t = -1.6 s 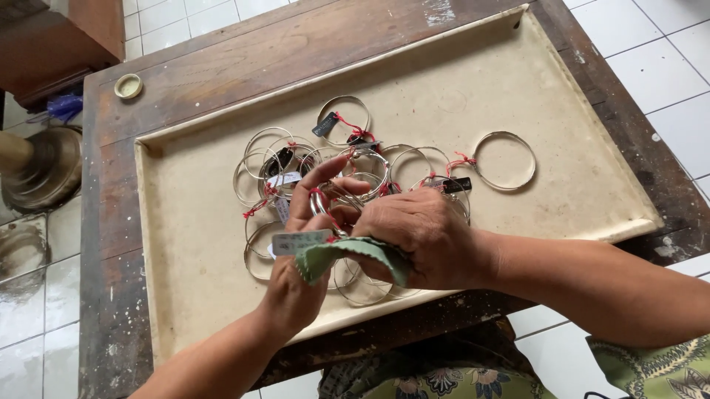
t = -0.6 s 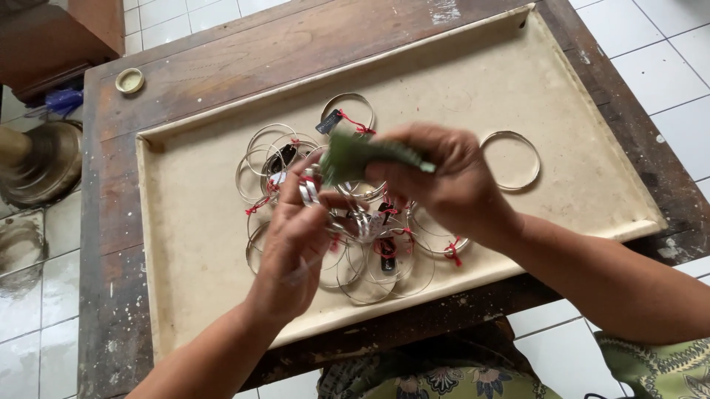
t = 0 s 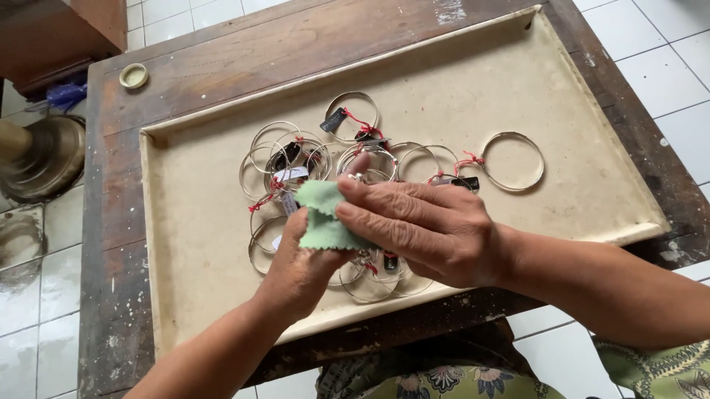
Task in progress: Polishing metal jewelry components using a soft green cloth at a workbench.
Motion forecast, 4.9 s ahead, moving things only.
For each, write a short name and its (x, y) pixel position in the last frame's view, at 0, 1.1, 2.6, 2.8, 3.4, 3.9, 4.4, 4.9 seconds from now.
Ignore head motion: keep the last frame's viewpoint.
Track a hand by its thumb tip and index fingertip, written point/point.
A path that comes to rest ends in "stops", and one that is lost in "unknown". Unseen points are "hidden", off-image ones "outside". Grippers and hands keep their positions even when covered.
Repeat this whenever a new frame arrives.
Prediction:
green polishing cloth: (327, 216) (355, 232) (357, 220) (360, 201) (356, 219) (356, 204) (354, 207) (351, 200)
bunch of silver bangles tied with red string: (353, 216) (380, 262) (371, 267) (377, 255) (371, 262) (386, 243) (377, 246) (372, 236)
left hand: (362, 238)/(372, 167) (381, 286)/(405, 191) (398, 298)/(372, 270) (401, 316)/(383, 204) (379, 300)/(400, 211) (390, 249)/(399, 216) (371, 235)/(388, 211) (377, 259)/(378, 210)
right hand: (386, 232)/(345, 209) (383, 270)/(364, 234) (391, 239)/(368, 210) (378, 219)/(370, 192) (404, 252)/(360, 210) (385, 221)/(355, 197) (395, 254)/(359, 199) (361, 208)/(350, 184)

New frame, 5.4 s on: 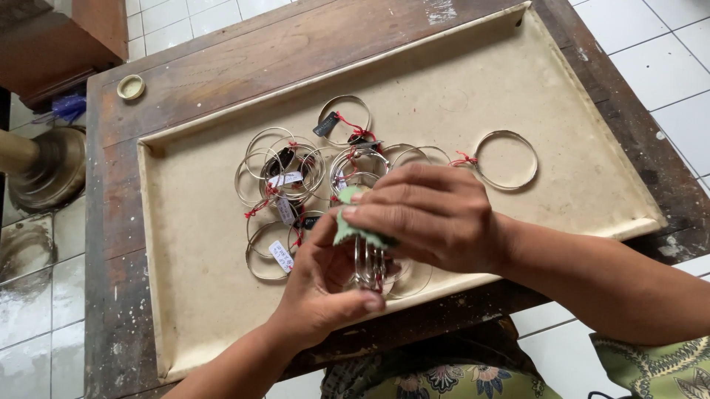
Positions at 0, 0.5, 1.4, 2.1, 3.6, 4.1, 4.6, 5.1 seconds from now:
green polishing cloth: (355, 219) (345, 226) (351, 228) (360, 251) (345, 222) (339, 237) (348, 231) (349, 222)
bunch of silver bangles tied with red string: (369, 259) (367, 269) (362, 262) (368, 285) (366, 256) (371, 267) (370, 267) (373, 260)
left hand: (384, 300)/(374, 211) (367, 270)/(378, 246) (353, 268)/(371, 227) (373, 274)/(389, 256) (382, 296)/(360, 207) (383, 281)/(375, 225) (368, 287)/(377, 238) (387, 299)/(364, 200)
right hand: (359, 240)/(349, 214) (365, 236)/(344, 221) (361, 235)/(357, 219) (363, 246)/(369, 261) (360, 229)/(340, 212) (354, 251)/(336, 236) (361, 244)/(342, 218) (360, 224)/(340, 207)

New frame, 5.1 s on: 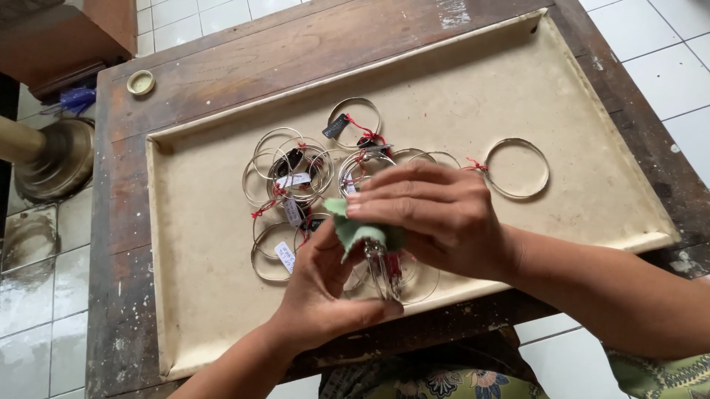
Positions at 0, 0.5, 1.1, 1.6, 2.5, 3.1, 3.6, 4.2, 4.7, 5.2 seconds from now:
green polishing cloth: (359, 228) (351, 249) (356, 223) (368, 222) (364, 210) (345, 195) (351, 224) (348, 236) (356, 223) (355, 221)
bunch of silver bangles tied with red string: (380, 266) (383, 297) (373, 257) (386, 247) (378, 244) (369, 240) (377, 268) (376, 274) (378, 265) (372, 255)
left hand: (394, 307)/(373, 206) (385, 307)/(382, 287) (384, 297)/(378, 193) (395, 275)/(393, 204) (392, 287)/(382, 208) (388, 289)/(366, 181) (375, 296)/(394, 228) (369, 283)/(382, 259) (384, 311)/(354, 171) (384, 293)/(345, 166)
right hand: (371, 231)/(351, 213) (395, 292)/(352, 268) (376, 213)/(351, 212) (373, 232)/(361, 202) (374, 208)/(356, 194) (371, 208)/(347, 177) (377, 234)/(353, 215) (380, 243)/(350, 220) (378, 222)/(354, 207) (373, 226)/(343, 199)

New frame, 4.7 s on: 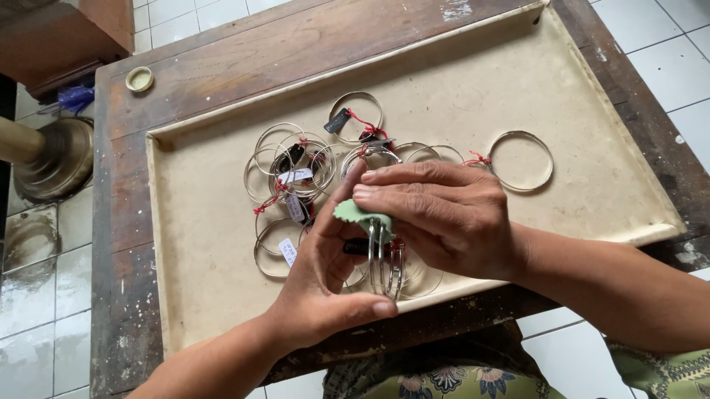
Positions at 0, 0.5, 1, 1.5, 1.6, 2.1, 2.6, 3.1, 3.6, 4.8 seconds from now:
green polishing cloth: (362, 217) (361, 215) (368, 200) (361, 208) (363, 211) (366, 207) (374, 217) (378, 217) (374, 229) (368, 211)
left hand: (391, 305)/(359, 165) (391, 286)/(349, 160) (383, 275)/(361, 162) (392, 305)/(340, 163) (406, 300)/(336, 163) (394, 290)/(348, 166) (389, 291)/(366, 163) (412, 302)/(364, 159) (390, 286)/(373, 169) (400, 286)/(354, 151)
right hand: (384, 216)/(360, 201) (379, 220)/(348, 193) (380, 206)/(371, 175) (378, 215)/(358, 195) (382, 208)/(359, 200) (373, 215)/(365, 194) (381, 214)/(378, 203) (379, 220)/(385, 209) (384, 241)/(389, 222) (370, 212)/(384, 206)

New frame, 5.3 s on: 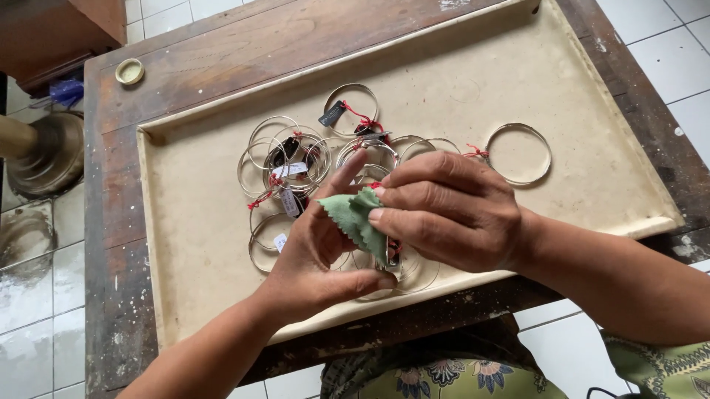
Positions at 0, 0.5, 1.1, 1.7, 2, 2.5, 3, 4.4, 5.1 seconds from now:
green polishing cloth: (357, 219) (349, 223) (360, 201) (351, 227) (353, 207) (352, 191) (353, 182) (358, 233) (354, 201)
bunch of silver bangles tied with red string: (384, 244) (381, 264) (374, 241) (379, 264) (370, 238) (379, 233) (380, 235) (378, 253) (369, 221)
left hand: (389, 279)/(364, 155) (373, 255)/(379, 244) (384, 287)/(365, 155) (370, 269)/(383, 167) (384, 264)/(359, 151) (364, 262)/(365, 153) (404, 284)/(374, 189) (369, 273)/(395, 207) (374, 239)/(374, 172)
right hand: (389, 229)/(379, 217) (388, 254)/(369, 230) (370, 201)/(376, 189) (378, 238)/(362, 216) (371, 208)/(360, 186) (376, 182)/(369, 172) (369, 186)/(373, 195) (393, 249)/(380, 225) (378, 187)/(377, 188)

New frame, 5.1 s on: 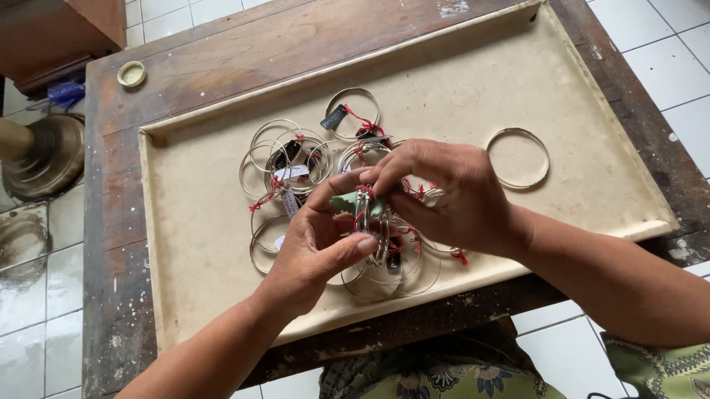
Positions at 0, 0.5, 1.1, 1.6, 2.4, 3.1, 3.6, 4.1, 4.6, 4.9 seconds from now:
green polishing cloth: (355, 204) (357, 211) (366, 224) (398, 219) (427, 219) (413, 234) (406, 252) (405, 180) (368, 172) (381, 193)
bunch of silver bangles tied with red string: (369, 224) (350, 201) (352, 202) (363, 213) (376, 237) (376, 247) (376, 254) (374, 211) (355, 205) (372, 234)
left hand: (374, 241)/(375, 175) (377, 237)/(340, 157) (380, 229)/(340, 160) (335, 207)/(345, 197) (344, 257)/(350, 281) (353, 262)/(320, 280) (372, 266)/(319, 276) (336, 241)/(364, 270) (345, 221)/(373, 232) (367, 245)/(391, 268)
right hand: (379, 190)/(378, 191) (376, 209)/(370, 197) (376, 222)/(378, 209) (401, 218)/(388, 213) (435, 231)/(420, 233) (416, 246)/(409, 254) (405, 261)/(400, 263) (410, 182)/(397, 165) (378, 183)/(384, 171) (377, 235)/(384, 225)

